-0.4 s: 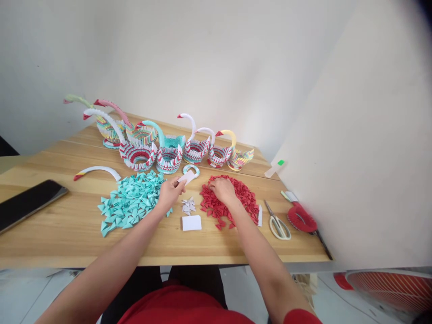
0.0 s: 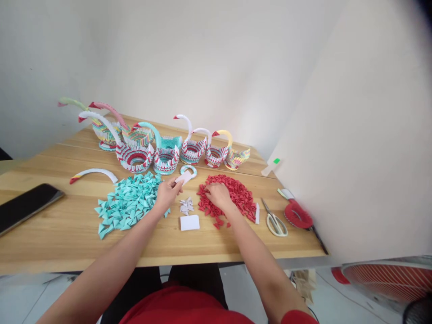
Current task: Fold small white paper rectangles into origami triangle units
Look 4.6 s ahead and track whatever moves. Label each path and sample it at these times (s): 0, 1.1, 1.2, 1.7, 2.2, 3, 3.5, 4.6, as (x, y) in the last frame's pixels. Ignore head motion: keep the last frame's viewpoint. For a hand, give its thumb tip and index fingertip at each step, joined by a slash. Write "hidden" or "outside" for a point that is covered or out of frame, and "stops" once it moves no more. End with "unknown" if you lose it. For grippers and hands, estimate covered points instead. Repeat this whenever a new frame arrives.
small white paper rectangle: (184, 177) (207, 197) (207, 199) (206, 199) (199, 189) (197, 187) (197, 186) (193, 183)
left hand: (183, 181)/(182, 188) (206, 201)/(205, 204) (207, 202)/(206, 205) (206, 203)/(205, 205) (200, 193)/(197, 197) (198, 192)/(195, 197) (197, 190)/(195, 196) (195, 188)/(192, 191)
right hand: (208, 192)/(206, 193) (208, 207)/(204, 208) (208, 205)/(205, 208) (206, 209)/(205, 208) (219, 205)/(218, 206) (227, 208)/(223, 202) (220, 209)/(219, 205) (236, 202)/(232, 196)

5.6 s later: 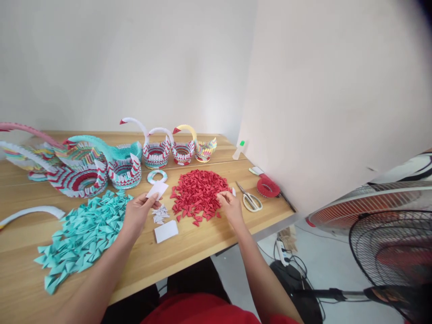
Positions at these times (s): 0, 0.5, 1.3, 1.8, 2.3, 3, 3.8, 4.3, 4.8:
right hand: (221, 194)/(217, 196) (212, 196)/(207, 192) (218, 183)/(216, 182) (212, 199)/(209, 201) (212, 195)/(207, 194) (210, 191)/(209, 194) (215, 195)/(209, 195) (212, 189)/(210, 188) (208, 195)/(206, 190)

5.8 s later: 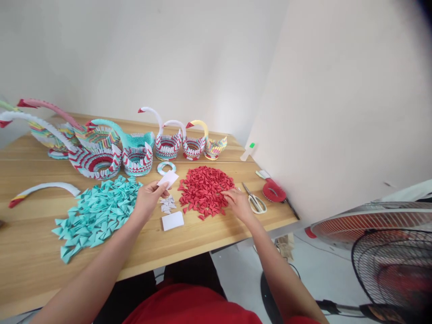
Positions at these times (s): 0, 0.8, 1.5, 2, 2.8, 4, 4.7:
right hand: (226, 196)/(220, 194) (229, 195)/(226, 197) (224, 205)/(221, 204) (223, 204)/(218, 202) (216, 195)/(214, 193) (211, 207)/(205, 206) (223, 219)/(221, 212)

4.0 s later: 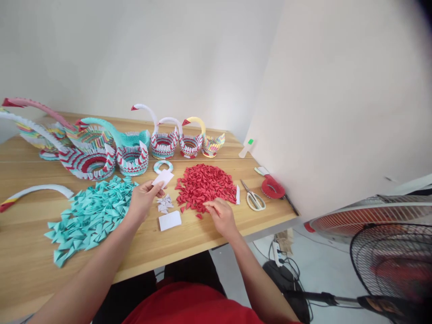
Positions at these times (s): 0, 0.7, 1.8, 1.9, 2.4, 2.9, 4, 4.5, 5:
right hand: (208, 205)/(203, 205) (221, 217)/(219, 210) (227, 184)/(225, 186) (225, 185)/(224, 186) (226, 174)/(224, 175) (229, 172)/(228, 177) (221, 187)/(217, 185) (219, 184)/(214, 186) (216, 184)/(212, 183)

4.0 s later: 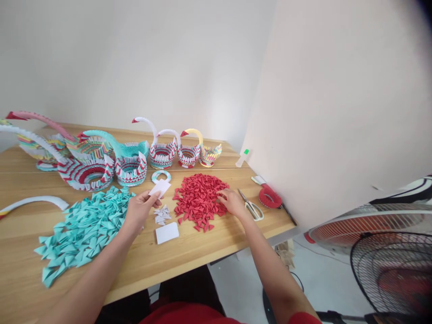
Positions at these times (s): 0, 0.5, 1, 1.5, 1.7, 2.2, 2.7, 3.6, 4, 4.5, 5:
right hand: (219, 197)/(215, 195) (216, 194)/(212, 195) (213, 194)/(210, 193) (210, 194)/(207, 191) (208, 195)/(206, 193) (211, 192)/(208, 192) (208, 193)/(206, 193) (212, 192)/(208, 192) (216, 190)/(212, 180) (234, 198)/(228, 197) (238, 197)/(233, 197)

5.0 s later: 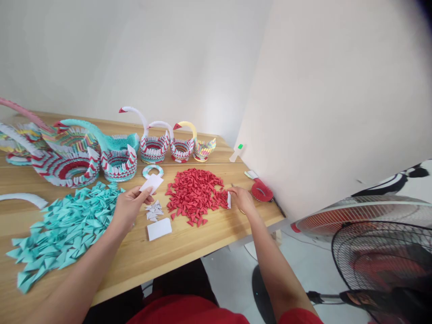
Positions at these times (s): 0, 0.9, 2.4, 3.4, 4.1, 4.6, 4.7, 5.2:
right hand: (232, 191)/(227, 191) (225, 193)/(223, 195) (213, 196)/(211, 193) (192, 209)/(187, 209) (223, 182)/(217, 181) (221, 184)/(216, 185) (219, 187)/(215, 187) (205, 190)/(203, 189)

